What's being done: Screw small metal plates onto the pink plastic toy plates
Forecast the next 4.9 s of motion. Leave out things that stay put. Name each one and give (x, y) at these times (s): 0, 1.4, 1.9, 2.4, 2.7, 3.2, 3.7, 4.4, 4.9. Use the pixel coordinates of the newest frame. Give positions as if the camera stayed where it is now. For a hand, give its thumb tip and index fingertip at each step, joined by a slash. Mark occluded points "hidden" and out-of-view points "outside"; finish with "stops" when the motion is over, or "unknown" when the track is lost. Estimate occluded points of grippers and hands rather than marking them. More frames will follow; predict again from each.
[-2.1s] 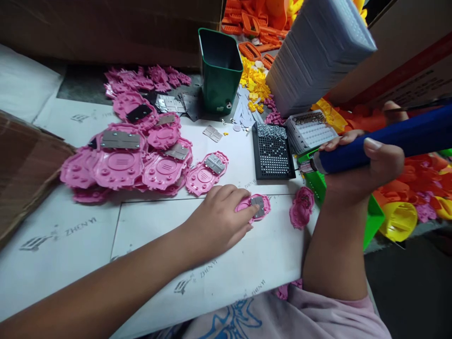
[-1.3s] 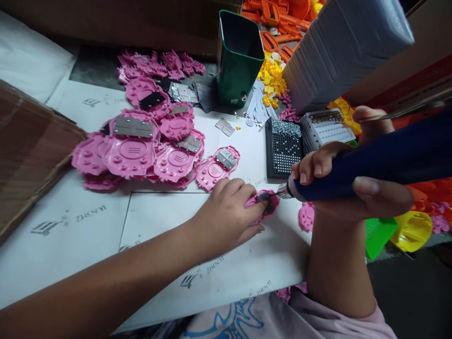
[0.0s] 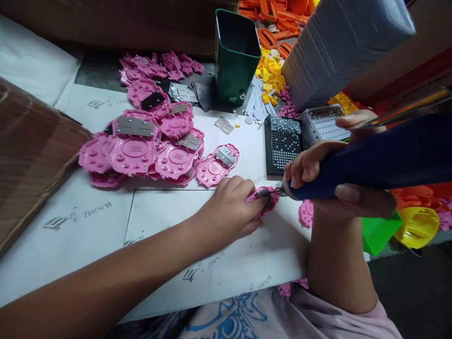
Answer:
blue electric screwdriver: (374, 164) outside outside outside outside outside outside outside outside
pink plastic toy plate: (263, 199) (264, 198) (240, 163) (221, 159) stops
pink plastic toy plate: (306, 214) (306, 214) (306, 214) (306, 214) (291, 208) (268, 202) (268, 202) (268, 202) (270, 208)
small metal plate: (224, 124) (224, 124) (224, 124) (224, 124) (224, 124) hidden hidden hidden (278, 196)
left hand: (259, 219)/(260, 204) (258, 215)/(259, 199) (240, 178)/(239, 162) (288, 237)/(294, 211) (282, 225)/(278, 219) (222, 137)/(232, 135) (217, 124)/(210, 128) (231, 116)/(224, 114) (261, 193)/(265, 187)
right hand: (339, 192)/(361, 130) (339, 193)/(341, 123) (414, 155)/(435, 121) (429, 149)/outside (407, 140)/(428, 108) (412, 142)/(421, 114) (411, 135)/(409, 126) (426, 137)/(429, 115) (424, 137)/(426, 111)

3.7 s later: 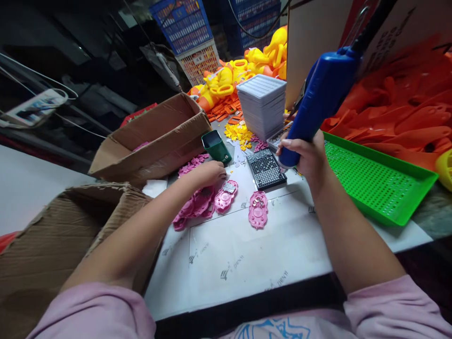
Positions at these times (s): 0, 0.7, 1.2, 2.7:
blue electric screwdriver: (316, 105) (314, 107) (313, 105) (298, 122)
pink plastic toy plate: (258, 209) (258, 209) (261, 214) (256, 222)
small metal plate: hidden hidden (262, 203) (264, 215)
left hand: (223, 177)/(222, 181) (224, 171)/(223, 171) (258, 207)/(263, 202) (261, 218)/(265, 215)

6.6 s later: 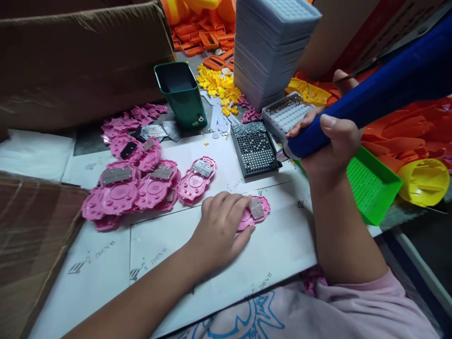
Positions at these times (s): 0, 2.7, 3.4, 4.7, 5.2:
blue electric screwdriver: (374, 99) (316, 137) (321, 122) (269, 165) (296, 154)
pink plastic toy plate: (252, 213) (251, 204) (252, 204) (248, 201) (247, 200)
small metal plate: (256, 208) (254, 202) (255, 202) (249, 198) (249, 198)
left hand: (249, 223)/(249, 201) (244, 214)/(255, 202) stops
right hand: (322, 119)/(325, 116) (316, 140)/(317, 138) (299, 129)/(310, 122) (274, 176)/(269, 129) (301, 164)/(306, 122)

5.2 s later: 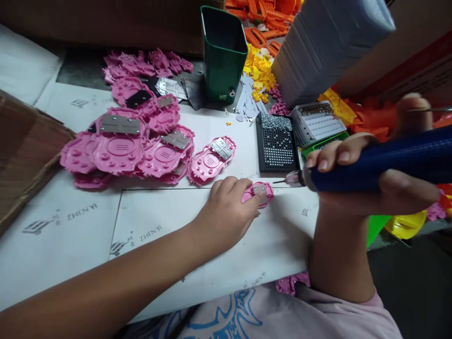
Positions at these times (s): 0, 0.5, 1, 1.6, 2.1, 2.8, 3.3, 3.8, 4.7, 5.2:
blue electric screwdriver: (381, 163) (399, 140) (395, 132) (366, 165) (355, 163) (364, 163) (377, 187) (379, 187) (363, 167) (359, 177)
left hand: (253, 206)/(259, 197) (252, 206)/(261, 198) (253, 206)/(261, 197) (253, 204)/(258, 192) (253, 204)/(257, 192) (253, 204)/(256, 192) (258, 205)/(259, 206) (261, 206)/(255, 209) (256, 204)/(259, 195) (257, 202)/(258, 197)
right hand: (379, 175)/(426, 130) (373, 141)/(398, 121) (359, 134)/(365, 108) (377, 191)/(398, 114) (357, 188)/(376, 118) (357, 186)/(376, 122) (420, 236)/(424, 130) (422, 235)/(413, 129) (358, 187)/(386, 126) (338, 200)/(335, 178)

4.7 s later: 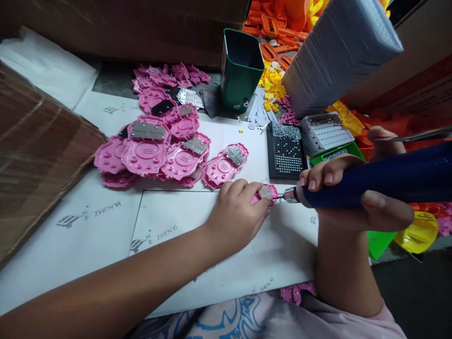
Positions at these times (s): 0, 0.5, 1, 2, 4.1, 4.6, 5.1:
blue electric screwdriver: (378, 179) (374, 188) (432, 180) (444, 157) outside (434, 163) (450, 164)
pink plastic toy plate: (263, 195) (264, 194) (263, 196) (222, 166) (221, 162) stops
small metal plate: (266, 193) (266, 192) (266, 193) (225, 156) stops
pile of pink toy plates: (151, 151) (151, 151) (151, 151) (151, 151) (151, 151) (151, 151) (166, 151)
left hand: (266, 208)/(268, 200) (266, 207)/(267, 202) (265, 213)/(267, 204) (252, 199)/(233, 178) unknown
right hand: (373, 197)/(400, 143) (354, 208)/(351, 188) (407, 199)/(422, 146) (369, 174)/(381, 144) (405, 180)/(403, 136) (402, 181)/(398, 134) (388, 179)/(387, 137)

